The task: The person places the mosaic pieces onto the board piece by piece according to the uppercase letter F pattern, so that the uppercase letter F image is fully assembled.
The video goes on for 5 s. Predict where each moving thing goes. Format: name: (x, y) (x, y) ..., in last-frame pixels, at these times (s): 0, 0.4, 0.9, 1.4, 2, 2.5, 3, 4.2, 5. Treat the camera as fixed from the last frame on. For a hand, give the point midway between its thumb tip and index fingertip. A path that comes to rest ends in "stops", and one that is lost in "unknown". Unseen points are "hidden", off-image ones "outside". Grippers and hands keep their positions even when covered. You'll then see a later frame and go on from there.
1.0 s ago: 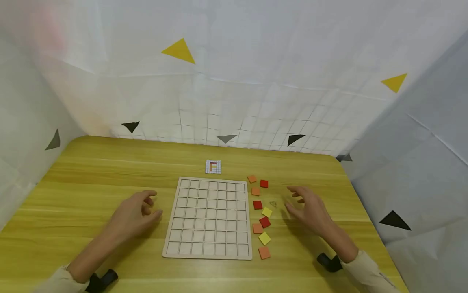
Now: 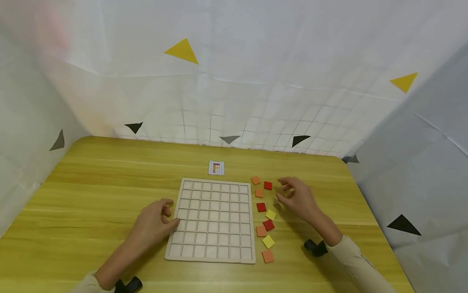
red square mosaic tile: (268, 186) (268, 186) (267, 185) (268, 186) (273, 188) (271, 191) (266, 193) (248, 191) (233, 190)
right hand: (283, 189) (277, 186) (271, 186) (271, 187) (276, 190) (274, 192) (268, 195) (250, 194) (236, 192)

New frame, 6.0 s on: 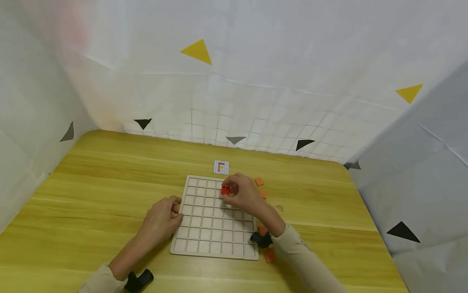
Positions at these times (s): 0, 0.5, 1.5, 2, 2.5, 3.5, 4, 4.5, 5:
red square mosaic tile: (225, 190) (220, 191) (212, 191) stops
right hand: (228, 192) (222, 193) (215, 192) (214, 193) (214, 193) (229, 188) (240, 194) (249, 195) (257, 199)

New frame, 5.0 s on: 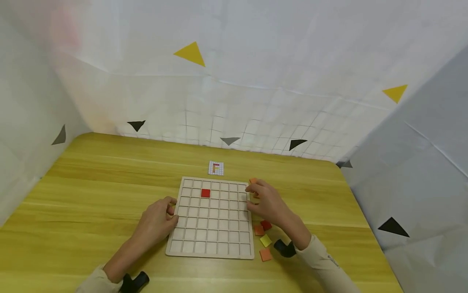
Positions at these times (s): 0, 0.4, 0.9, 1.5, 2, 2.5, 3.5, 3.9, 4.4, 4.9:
red square mosaic tile: (259, 207) (259, 207) (259, 207) (260, 207) (259, 207) (259, 205) (248, 199) (244, 198) (242, 198) (235, 196)
right hand: (252, 198) (257, 200) (260, 206) (261, 208) (259, 208) (260, 206) (249, 202) (245, 201) (243, 200) (236, 199)

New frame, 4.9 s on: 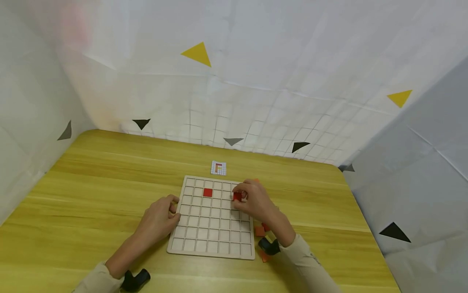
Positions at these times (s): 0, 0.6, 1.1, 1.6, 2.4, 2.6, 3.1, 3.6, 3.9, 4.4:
red square mosaic tile: (237, 196) (230, 195) (224, 193) (221, 193) (218, 193) stops
right hand: (238, 199) (232, 197) (226, 195) (223, 194) stops

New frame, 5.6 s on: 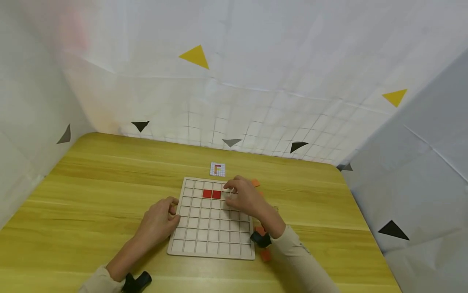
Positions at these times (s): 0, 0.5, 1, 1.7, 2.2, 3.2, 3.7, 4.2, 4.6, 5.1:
right hand: (230, 194) (240, 195) (251, 197) (264, 205) (270, 214) (270, 228) (270, 228) (270, 227) (270, 227) (273, 225)

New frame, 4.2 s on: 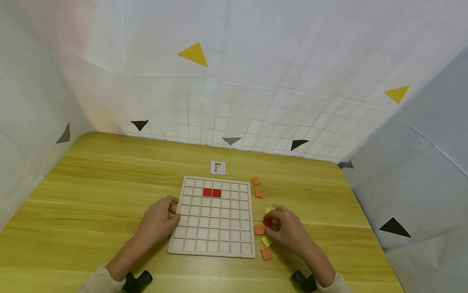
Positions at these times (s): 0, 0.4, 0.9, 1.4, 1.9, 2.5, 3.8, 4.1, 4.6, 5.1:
red square mosaic tile: (268, 223) (269, 223) (270, 221) (268, 217) (263, 212) (256, 206) (241, 196) (237, 195) (232, 194) (228, 193)
right hand: (270, 226) (271, 225) (273, 224) (271, 219) (266, 214) (259, 208) (243, 199) (241, 198) (235, 195) (231, 195)

